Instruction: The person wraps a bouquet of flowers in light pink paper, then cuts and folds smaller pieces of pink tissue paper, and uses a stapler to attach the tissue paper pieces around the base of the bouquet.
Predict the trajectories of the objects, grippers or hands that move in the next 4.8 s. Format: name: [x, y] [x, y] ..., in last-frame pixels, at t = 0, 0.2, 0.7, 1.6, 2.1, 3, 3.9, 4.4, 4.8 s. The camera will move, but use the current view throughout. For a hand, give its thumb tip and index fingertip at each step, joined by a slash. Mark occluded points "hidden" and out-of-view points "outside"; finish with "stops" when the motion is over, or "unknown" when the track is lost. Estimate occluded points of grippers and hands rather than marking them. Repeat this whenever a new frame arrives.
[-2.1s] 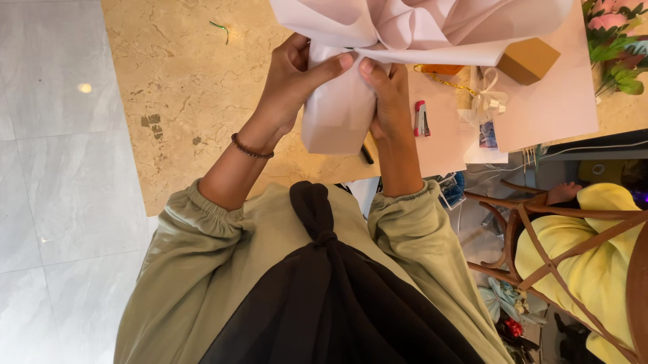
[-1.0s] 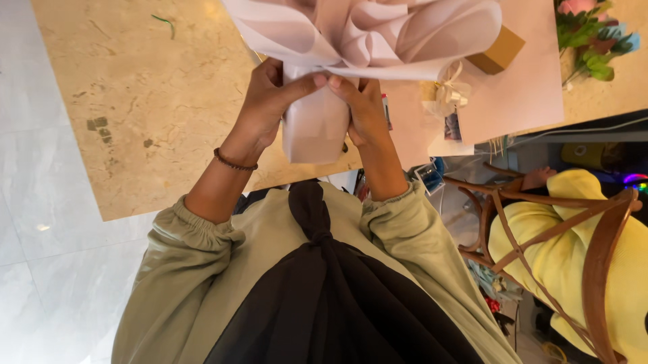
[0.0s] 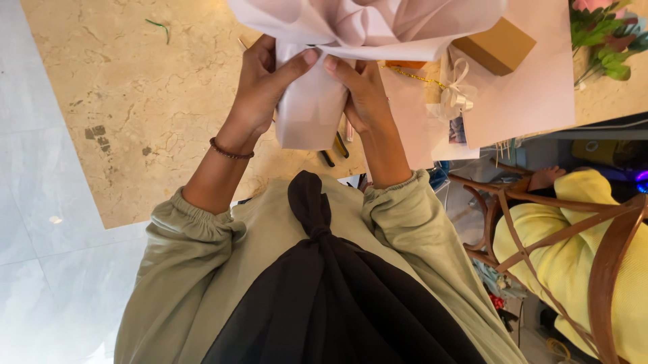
flower bouquet wrapped in pink paper: [334, 40] [328, 41] [153, 60] [137, 108] [142, 128] [165, 133] [124, 160] [89, 141] [83, 149]
left hand: [316, 61]/[309, 43] [309, 64]/[303, 54] [254, 64]/[277, 57] [204, 121]/[277, 117] [199, 133]/[259, 128] [207, 155]/[236, 158] [222, 166]/[249, 167] [194, 120]/[229, 113] [204, 102]/[237, 98]
right hand: [327, 68]/[326, 48] [323, 73]/[322, 53] [421, 35]/[423, 36] [338, 120]/[329, 102] [287, 149]/[309, 93] [298, 194]/[313, 51] [452, 48]/[462, 37] [430, 59]/[429, 60] [436, 56]/[438, 55]

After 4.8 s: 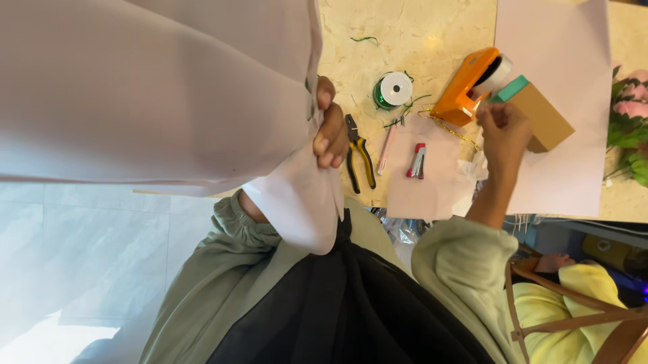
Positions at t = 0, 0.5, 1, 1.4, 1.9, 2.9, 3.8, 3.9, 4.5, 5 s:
flower bouquet wrapped in pink paper: [192, 111] [175, 147] [177, 152] [175, 148] [186, 135] [216, 92] [148, 174] [143, 186] [149, 88] [266, 63]
left hand: [294, 100]/[324, 103] [305, 110]/[318, 132] [313, 119]/[327, 124] [332, 134]/[336, 129] [281, 110]/[320, 128] [258, 81]/[276, 72] [239, 115]/[270, 121] [233, 131]/[265, 127] [245, 56]/[272, 47] [276, 101]/[270, 102]
right hand: [482, 115]/[484, 115] [355, 161]/[352, 165] [331, 161]/[338, 163] [318, 167]/[315, 148] [328, 199]/[347, 191] [469, 131]/[475, 134] [316, 194]/[342, 172] [312, 190]/[346, 172] [316, 217]/[335, 117] [415, 173]/[417, 152]

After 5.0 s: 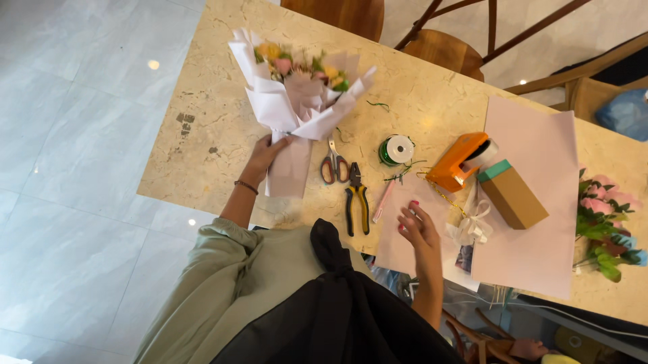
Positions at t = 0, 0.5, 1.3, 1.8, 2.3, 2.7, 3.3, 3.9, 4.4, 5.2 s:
flower bouquet wrapped in pink paper: [297, 106] [296, 110] [315, 84] stops
small pink paper sheet: [400, 238] [400, 238] [400, 238] [400, 238] [400, 238] [400, 238] [400, 238] [400, 238] [400, 238] [425, 233]
small pink paper sheet: [400, 238] [400, 238] [400, 238] [400, 238] [400, 238] [400, 238] [400, 238] [400, 238] [400, 238] [430, 223]
left hand: [299, 139]/[291, 139] [291, 147]/[273, 134] [243, 191]/[227, 185] [270, 196]/[275, 198] [286, 208]/[298, 209] [384, 170]/[386, 166] [258, 144]/[265, 133] [303, 138]/[279, 136] [305, 111]/[300, 99] [418, 236]/[433, 236]
right hand: [412, 226]/[415, 209] [383, 227]/[381, 210] [343, 209]/[343, 184] [349, 207]/[352, 185] [340, 166]/[344, 140] [349, 139]/[361, 134] [468, 257]/[468, 252] [442, 278]/[441, 274] [450, 255]/[450, 250] [429, 249]/[430, 260]

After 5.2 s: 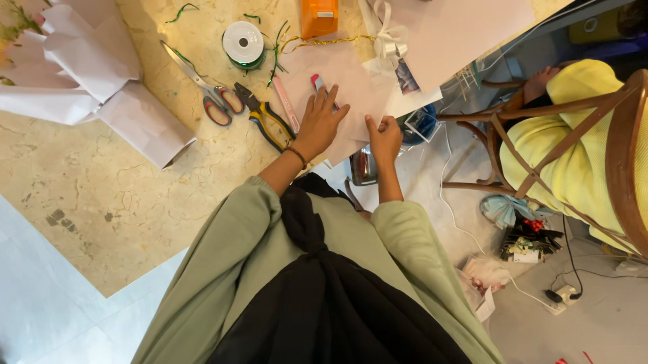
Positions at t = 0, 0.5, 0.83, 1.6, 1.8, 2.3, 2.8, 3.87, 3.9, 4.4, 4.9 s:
small pink paper sheet: [349, 106] [348, 120] [350, 113] [414, 145] [414, 150] [131, 257] [23, 304] [130, 205] [133, 205] [155, 204] [214, 188]
small pink paper sheet: [346, 91] [343, 100] [348, 98] [419, 141] [421, 148] [102, 257] hidden [307, 134] [324, 133] [383, 119] [389, 126]
small pink stapler: [320, 87] [304, 69] [306, 66] [317, 67] stops
left hand: [341, 120]/[352, 107] [320, 89]/[324, 90] [322, 89]/[324, 89] [337, 119]/[340, 110] [308, 157]/[307, 140] [138, 279]/[125, 268] outside [120, 186]/[93, 188] [122, 186]/[90, 193] [128, 175]/[124, 168] [200, 159]/[206, 147]
right hand: [365, 117]/[376, 123] [362, 153]/[373, 154] [364, 148]/[366, 150] [433, 157]/[450, 146] [434, 154]/[462, 131] [182, 252]/[164, 242] [119, 148]/[94, 113] [365, 172]/[369, 158] [378, 176]/[382, 160] [403, 171]/[410, 159] [411, 175]/[418, 161]

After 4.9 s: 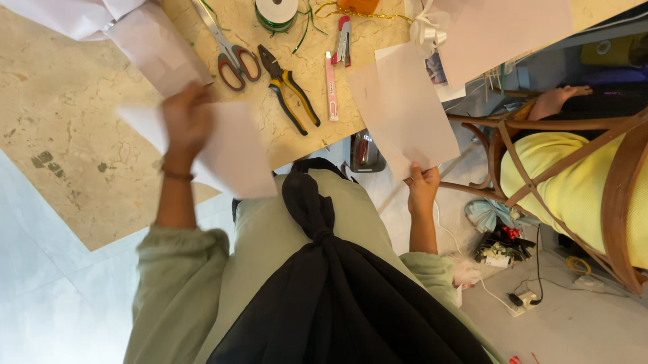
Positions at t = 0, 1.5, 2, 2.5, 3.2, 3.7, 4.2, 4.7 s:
small pink paper sheet: [218, 147] [264, 91] [271, 91] [265, 98] [215, 166] [123, 191] [114, 155] [111, 163]
small pink paper sheet: [405, 111] [393, 117] [380, 96] [361, 77] stops
small pink stapler: [342, 41] [326, 26] [331, 26] [335, 50] stops
pink utility knife: [331, 86] [331, 86] [331, 86] [331, 86] [251, 83] [284, 70] [236, 133] [213, 144]
left hand: [206, 113]/[214, 101] [334, 42]/[349, 36] [335, 56]/[340, 47] [322, 70]/[337, 53] [205, 116]/[158, 89] [86, 160]/[86, 163] [77, 114]/[61, 104] [146, 139]/[110, 114]
right hand: [417, 164]/[426, 151] [423, 158]/[428, 143] [404, 120]/[404, 106] [414, 109]/[428, 93] [245, 122]/[235, 107] [269, 106]/[283, 62] [217, 155]/[211, 144] [201, 168]/[205, 178]

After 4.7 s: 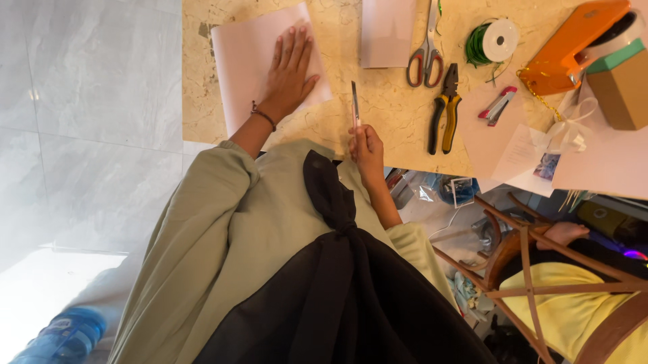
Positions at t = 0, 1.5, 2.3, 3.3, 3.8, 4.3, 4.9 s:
small pink paper sheet: [265, 73] [276, 103] [253, 94] stops
pink utility knife: [356, 113] [347, 79] [364, 133] [353, 127] [337, 88] [324, 55] [371, 109]
left hand: [326, 76]/[316, 36] [172, 42]/[178, 57] [340, 79]/[323, 47] [339, 79]/[319, 38] [336, 80]/[316, 36] [321, 76]/[307, 36] [309, 75]/[307, 32]
right hand: [359, 131]/[351, 140] [335, 103]/[340, 101] [369, 150]/[375, 142] [357, 140]/[360, 136] [340, 98]/[341, 92] [335, 72]/[329, 64] [313, 86]/[323, 75]

